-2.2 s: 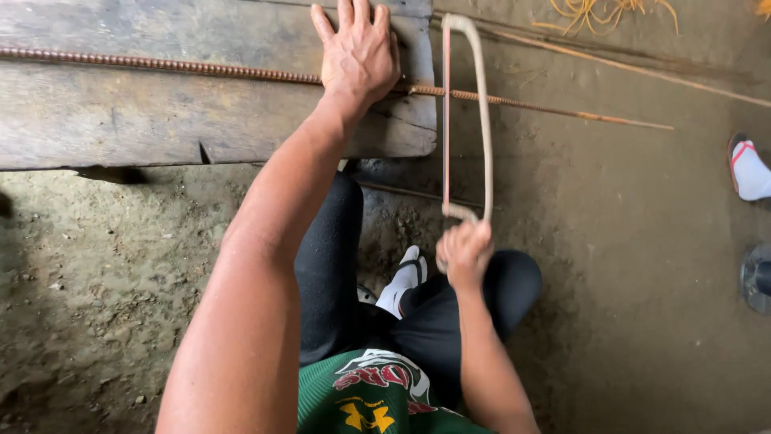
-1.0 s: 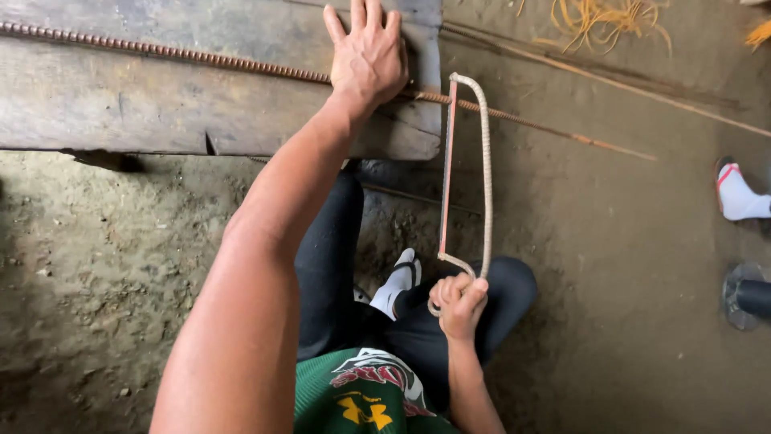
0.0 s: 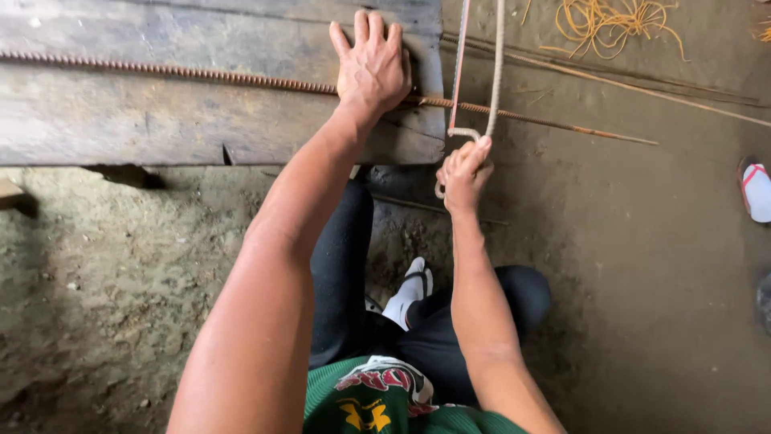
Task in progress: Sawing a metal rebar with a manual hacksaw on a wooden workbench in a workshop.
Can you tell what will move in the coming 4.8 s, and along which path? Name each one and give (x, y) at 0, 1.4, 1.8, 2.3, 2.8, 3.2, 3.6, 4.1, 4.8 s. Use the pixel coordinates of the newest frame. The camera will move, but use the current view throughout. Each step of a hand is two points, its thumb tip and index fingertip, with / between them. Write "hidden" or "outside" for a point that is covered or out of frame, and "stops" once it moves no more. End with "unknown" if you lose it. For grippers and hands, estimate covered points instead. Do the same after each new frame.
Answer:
hacksaw with bent rebar frame: (477, 70) (474, 87) (452, 191) (484, 83) (488, 85) (484, 88) (481, 54) (468, 190) (466, 151)
long rusty rebar: (181, 72) (200, 78) (211, 74) (175, 79) (178, 77) (170, 77) (66, 63) (124, 59) (177, 77)
right hand: (489, 156)/(464, 175) (475, 152)/(457, 168) (462, 282)/(461, 297) (484, 148)/(459, 176) (492, 147)/(463, 175) (483, 149)/(458, 163) (490, 137)/(458, 161) (488, 262)/(468, 286) (483, 235)/(466, 244)

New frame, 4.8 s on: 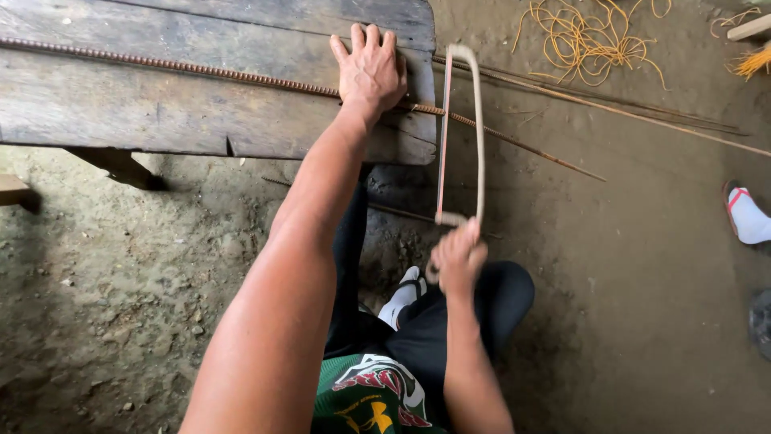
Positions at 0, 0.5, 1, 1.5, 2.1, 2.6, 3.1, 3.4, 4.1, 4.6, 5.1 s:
hacksaw with bent rebar frame: (461, 151) (464, 81) (461, 156) (463, 172) (462, 120) (466, 85) (467, 169) (466, 103) (462, 96) (466, 126) (462, 210)
long rusty rebar: (193, 69) (144, 57) (146, 48) (145, 52) (135, 43) (130, 43) (161, 55) (131, 47) (130, 54) (169, 72) (209, 80)
right hand: (478, 232)/(462, 240) (480, 155)/(465, 165) (486, 224)/(464, 253) (485, 245)/(465, 271) (488, 190)/(468, 222) (494, 158)/(469, 170) (489, 233)/(471, 265) (491, 158)/(471, 187) (491, 155)/(469, 183) (478, 186)/(460, 215) (472, 284)/(459, 303)

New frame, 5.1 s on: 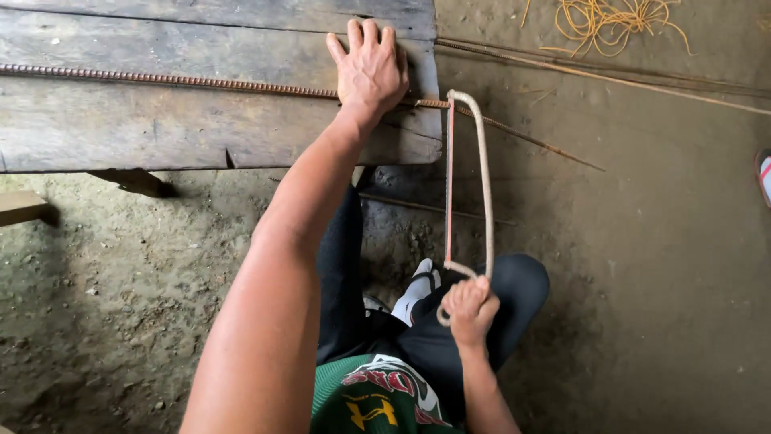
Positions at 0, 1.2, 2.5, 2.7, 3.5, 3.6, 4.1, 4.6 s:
hacksaw with bent rebar frame: (470, 199) (468, 146) (467, 135) (466, 195) (469, 110) (472, 70) (469, 137) (466, 178)
right hand: (482, 275)/(469, 295) (481, 230)/(467, 239) (479, 225)/(469, 238) (480, 268)/(468, 291) (486, 184)/(466, 213) (487, 134)/(473, 155) (487, 219)/(468, 242) (472, 260)/(467, 287)

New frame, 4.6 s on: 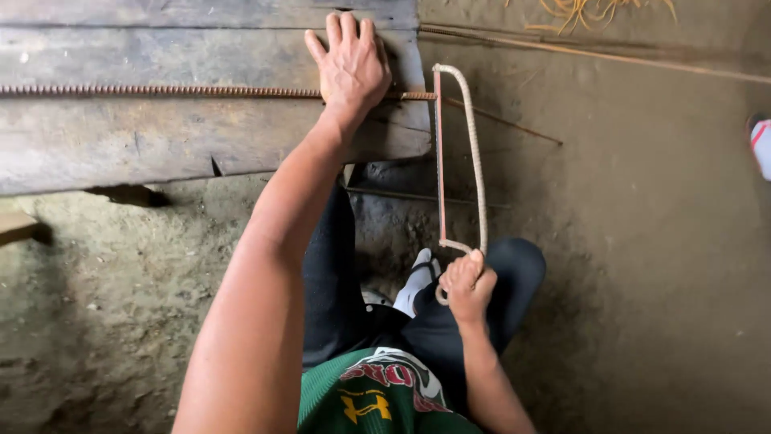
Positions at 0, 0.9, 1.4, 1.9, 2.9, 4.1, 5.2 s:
hacksaw with bent rebar frame: (459, 171) (463, 88) (462, 150) (463, 181) (521, 223) (346, 80) (350, 83)
long rusty rebar: (187, 92) (183, 91) (170, 93) (174, 92) (157, 74) (126, 66) (192, 56)
short rusty rebar piece: (501, 121) (501, 121) (501, 121) (501, 121) (501, 121) (501, 121) (521, 87)
left hand: (374, 50)/(364, 37) (378, 44)/(368, 41) (378, 43)/(368, 40) (376, 43)/(365, 42) outside/(368, 29) (273, 183)/(282, 173) (406, 71)/(411, 26)
right hand: (471, 252)/(468, 280) (475, 142)/(462, 181) (478, 225)/(466, 237) (474, 252)/(473, 277) (508, 311)/(496, 335) (340, 173)/(359, 166) (531, 79)/(523, 77)

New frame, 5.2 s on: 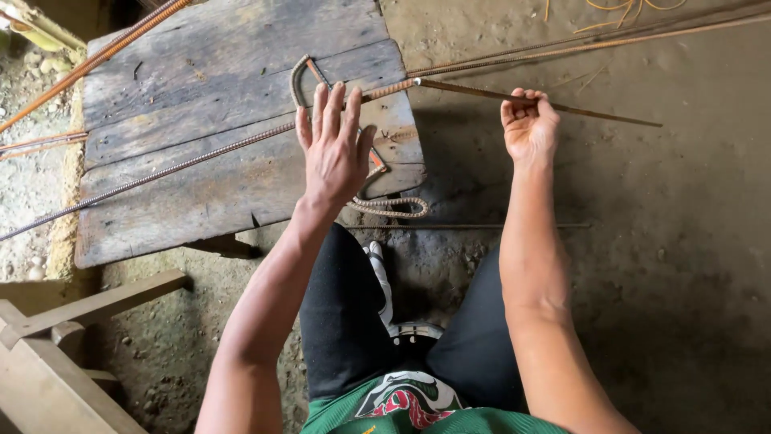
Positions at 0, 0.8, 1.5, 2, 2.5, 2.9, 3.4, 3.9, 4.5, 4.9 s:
long rusty rebar: (205, 157) (200, 174) (185, 182) (205, 171) (230, 153) (339, 95) stops
short rusty rebar piece: (538, 104) (592, 107) (594, 116) (558, 134) (637, 157) (723, 270) (660, 343) (723, 328) (742, 338) outside
left hand: (370, 126)/(357, 93) (370, 140)/(368, 134) (383, 144)/(363, 144) (378, 128)/(364, 129) (361, 103)/(354, 103) (352, 142)/(334, 111) (456, 318)/(463, 299) (428, 258)/(432, 262) (408, 247)/(402, 246) (378, 254)/(383, 239)
right hand: (545, 94)/(534, 95) (638, 93)/(615, 101) (717, 97)/(668, 107) (584, 115)/(574, 135) (644, 139)/(626, 159) (750, 240)/(718, 245) (634, 345)/(625, 344) (719, 325)/(735, 319) (743, 333)/(756, 332) outside

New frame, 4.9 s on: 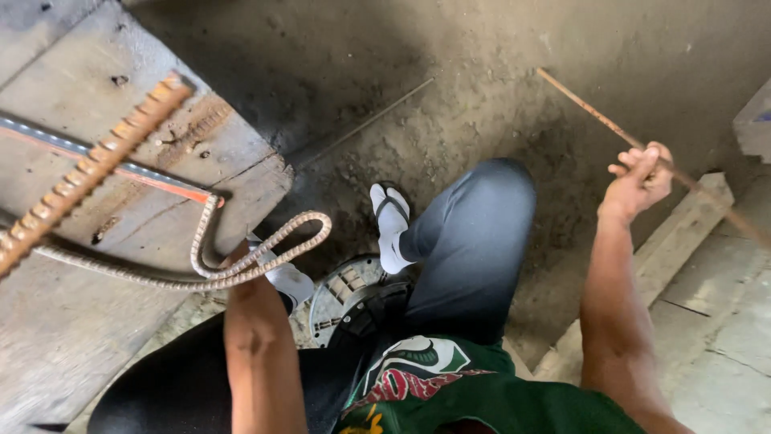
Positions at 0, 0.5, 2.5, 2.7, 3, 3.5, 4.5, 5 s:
short rusty rebar piece: (657, 160) (702, 140) (597, 157) (636, 161) (693, 118) (652, 115) (610, 101) (593, 119)
short dull brown rebar piece: (331, 147) (349, 219) hidden (608, 142) (663, 95) (627, 92) (585, 81) (571, 104)
left hand: (255, 237)/(246, 215) (263, 263)/(261, 263) unknown
right hand: (656, 151)/(650, 144) (734, 133)/(716, 130) (631, 144)/(618, 153) (629, 133)/(617, 135) (624, 125)/(614, 123) (594, 122)/(589, 137) (566, 114)/(558, 112) (558, 111)/(550, 123)

